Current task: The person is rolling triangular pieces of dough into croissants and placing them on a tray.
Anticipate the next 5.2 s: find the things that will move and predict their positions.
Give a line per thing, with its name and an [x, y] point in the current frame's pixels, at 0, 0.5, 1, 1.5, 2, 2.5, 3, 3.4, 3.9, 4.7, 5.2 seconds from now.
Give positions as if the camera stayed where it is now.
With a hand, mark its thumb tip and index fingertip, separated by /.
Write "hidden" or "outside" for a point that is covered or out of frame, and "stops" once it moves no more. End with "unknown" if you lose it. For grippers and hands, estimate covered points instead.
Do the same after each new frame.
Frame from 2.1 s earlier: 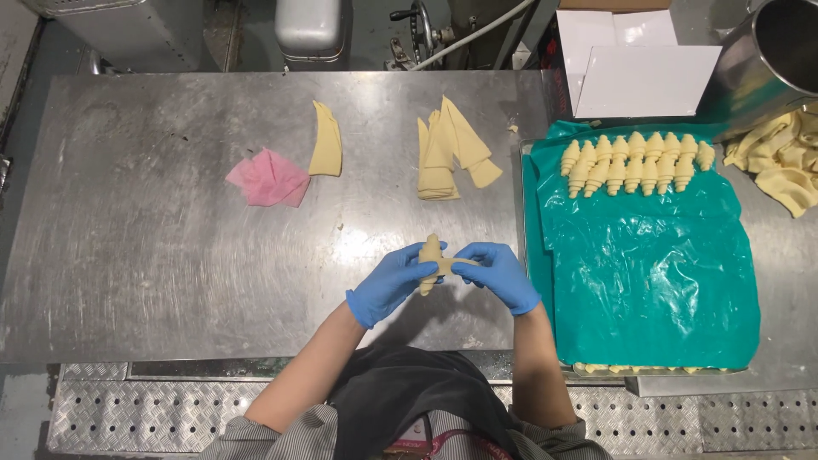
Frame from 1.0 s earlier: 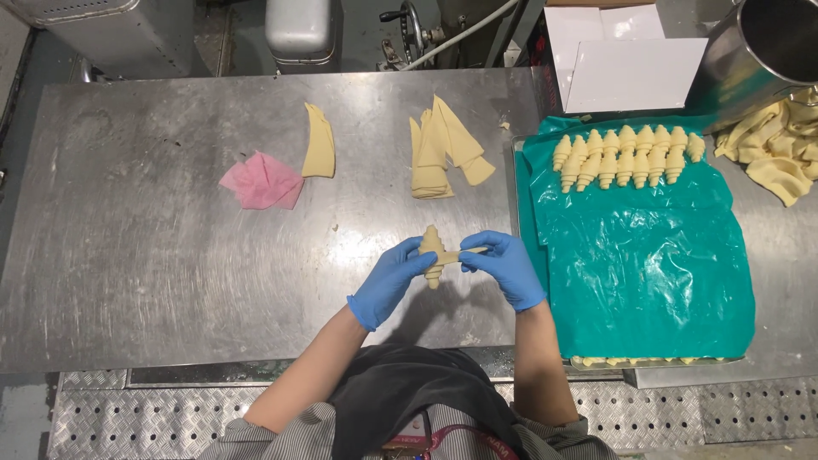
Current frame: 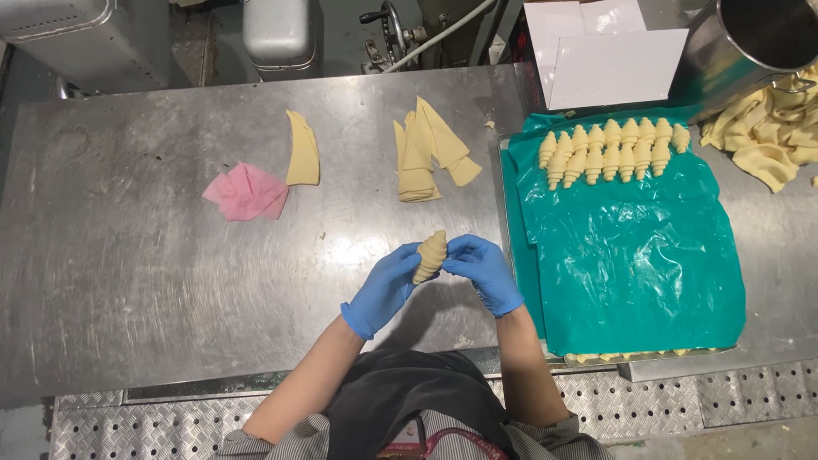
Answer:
rolled dough croissant: [431, 256] [500, 235] [699, 159] [678, 158] stops
left hand: [415, 257]/[433, 246] [438, 235]/[462, 260] [441, 285]/[424, 292] [439, 284]/[425, 285] [437, 286]/[424, 286] [438, 288]/[426, 284] [438, 287]/[427, 287] [438, 292]/[425, 293] [439, 291]/[428, 290] [430, 293]/[415, 301] [373, 286]/[364, 301]
right hand: [446, 266]/[447, 249] [496, 248]/[491, 230] [686, 159]/[692, 161] [696, 148]/[689, 157] [675, 131]/[691, 129] [685, 125]/[691, 123] [684, 139]/[693, 135] [678, 144]/[690, 147] [685, 147]/[693, 157] [368, 183]/[363, 167] [299, 183]/[294, 164]

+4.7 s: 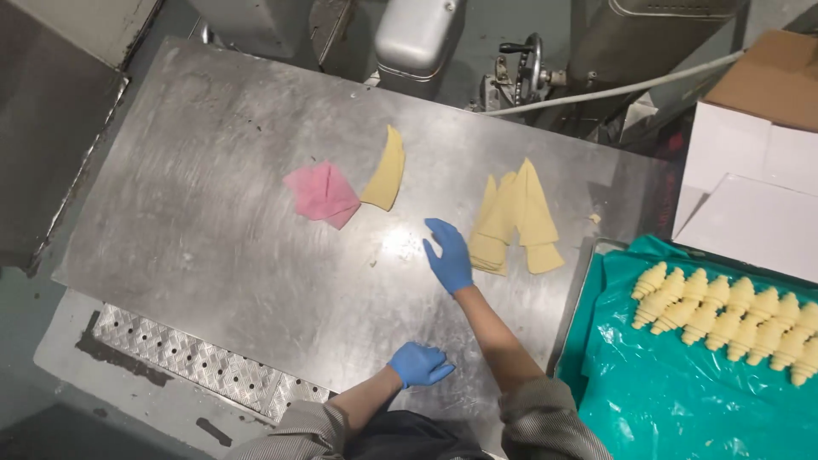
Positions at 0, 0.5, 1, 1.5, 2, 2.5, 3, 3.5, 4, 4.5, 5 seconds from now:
croissant dough triangle: [387, 174] [387, 174] [373, 163] [385, 177] [374, 186] [411, 285] [506, 327] [478, 372] [457, 404] [423, 396] [426, 380]
croissant dough triangle: [387, 174] [387, 174] [375, 164] [386, 178] [376, 188] [384, 274] [405, 331] [406, 234] stops
left hand: [451, 368]/[433, 367] [396, 348]/[382, 358] [338, 230]/[340, 225] [371, 190]/[363, 180] [364, 192]/[360, 174] [378, 294]/[376, 280] [393, 343]/[391, 330] [457, 323]/[463, 283] [452, 445]/[472, 424] [428, 412]/[438, 399] [427, 408]/[432, 400]
right hand: [426, 240]/[427, 221] [359, 205]/[360, 184] [350, 203]/[352, 190] [385, 168]/[399, 166] [377, 196]/[377, 196] [422, 273]/[412, 268] [542, 333]/[531, 320] [509, 364]/[497, 356] [479, 353]/[467, 345] [449, 375]/[433, 400] [421, 365]/[416, 355]

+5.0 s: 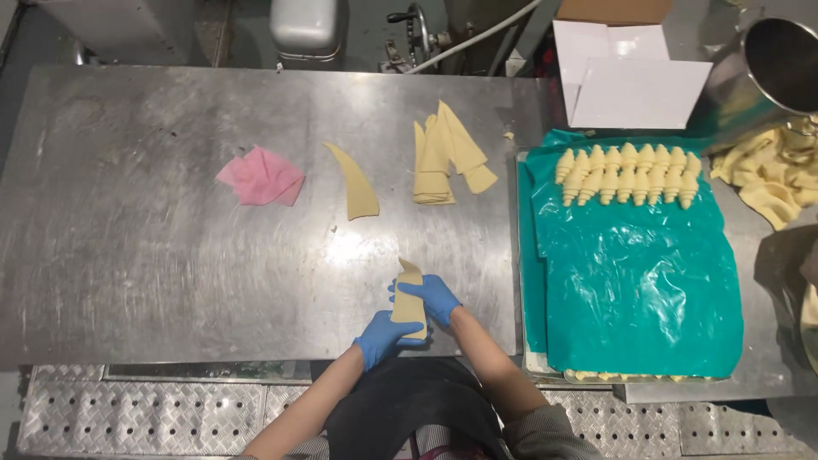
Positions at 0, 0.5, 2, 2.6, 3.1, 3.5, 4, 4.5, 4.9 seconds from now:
croissant dough triangle: [409, 304] [400, 278] [399, 272] [402, 270] [401, 266] [401, 265] [401, 267] [399, 246] [400, 249]
left hand: [417, 325]/[419, 321] [411, 320]/[416, 318] [393, 328]/[385, 315] [402, 308]/[398, 304] [412, 324]/[409, 295] [409, 330]/[409, 300] [416, 328]/[413, 300] [407, 276]/[404, 249] [403, 273]/[402, 261]
right hand: [401, 286]/[395, 285] [393, 204]/[386, 210] [424, 300]/[422, 294] [412, 307]/[415, 298] [411, 320]/[411, 290] [409, 324]/[409, 295] [437, 282]/[442, 259] [434, 280]/[437, 260] [431, 277]/[434, 256]

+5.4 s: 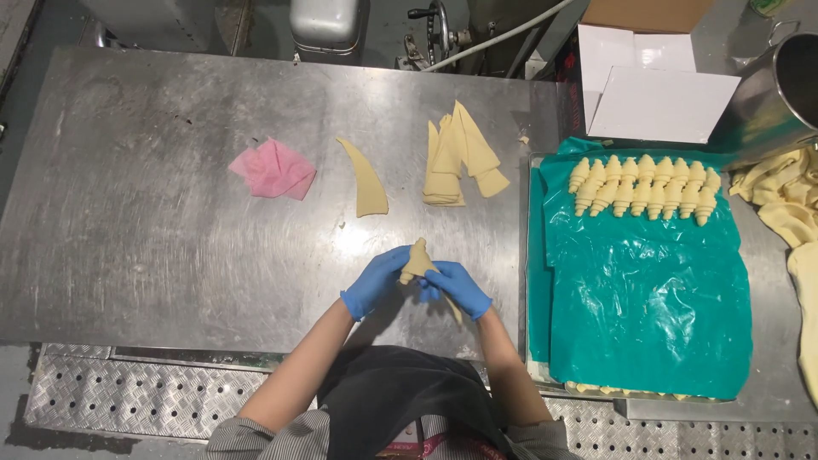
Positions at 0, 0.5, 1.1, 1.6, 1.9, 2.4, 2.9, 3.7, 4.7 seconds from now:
croissant dough triangle: [419, 262] [444, 280] [480, 301] [487, 303] [491, 300] [492, 293] [490, 282] [576, 235] [591, 224]
left hand: [409, 258]/[421, 253] [440, 287]/[446, 271] [484, 310]/[488, 289] [495, 316]/[497, 290] [500, 315]/[501, 292] [491, 305]/[493, 286] [480, 284]/[493, 273] [416, 269]/[416, 294] [370, 211]/[343, 212]
right hand: [430, 269]/[417, 273] [460, 293]/[463, 298] [512, 321]/[507, 300] [515, 316]/[517, 295] [514, 314]/[516, 296] [513, 306]/[516, 294] [512, 291]/[509, 279] [568, 238]/[572, 237] [582, 215]/[613, 218]

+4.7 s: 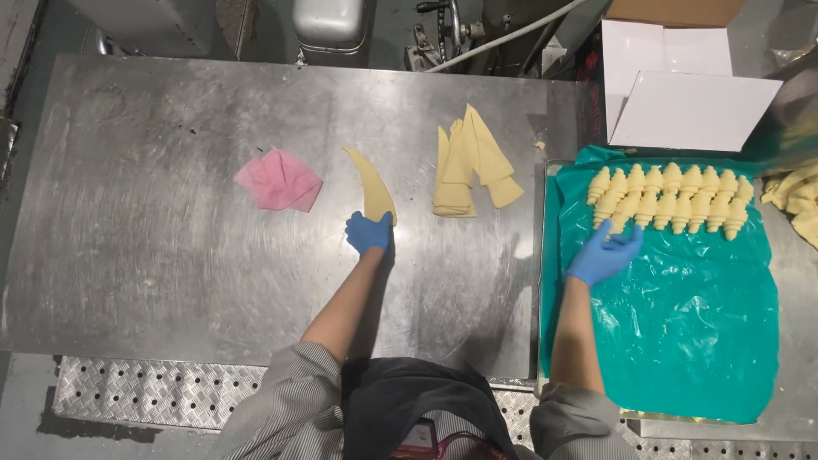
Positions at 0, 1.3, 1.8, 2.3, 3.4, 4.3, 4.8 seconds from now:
croissant dough triangle: [374, 192] [412, 293] [395, 268] [397, 266] [403, 286] [404, 290] [407, 293]
left hand: [382, 210]/[355, 210] [418, 324]/[417, 334] [412, 326]/[410, 334] [413, 321]/[411, 329] [409, 344]/[404, 344] [414, 325]/[410, 321] [409, 336]/[408, 328]
right hand: [605, 222]/[639, 226] [407, 256]/[402, 258] [384, 198]/[383, 204] [394, 195]/[384, 202] [416, 343]/[417, 325] [421, 316]/[426, 310] [432, 331]/[429, 317]

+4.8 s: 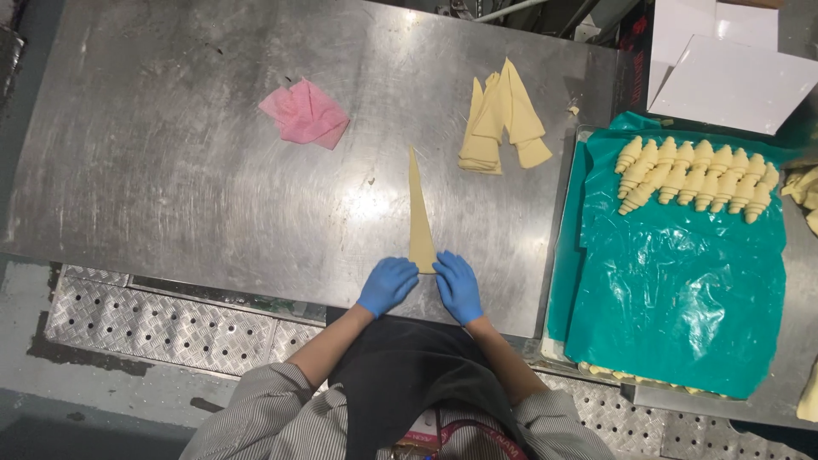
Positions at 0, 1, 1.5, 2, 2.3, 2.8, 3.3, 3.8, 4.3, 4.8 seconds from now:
croissant dough triangle: [421, 230] [419, 210] [417, 200] [415, 195] [416, 190] [444, 219] [491, 236] [521, 241] [512, 232] [517, 233]
left hand: [414, 280]/[414, 272] [419, 264]/[417, 237] [423, 247]/[420, 219] [423, 247]/[425, 222] [422, 210]/[424, 198] [452, 220]/[458, 206] [495, 241]/[499, 218] [531, 250]/[533, 230] [522, 242]/[521, 222] [529, 246]/[530, 223]
right hand: [437, 277]/[436, 263] [425, 263]/[426, 235] [446, 237]/[449, 213] [444, 237]/[447, 214] [443, 235]/[445, 213] [462, 229]/[454, 236] [521, 249]/[520, 256] [532, 257]/[531, 260] [546, 251]/[542, 245] [536, 246]/[530, 240]

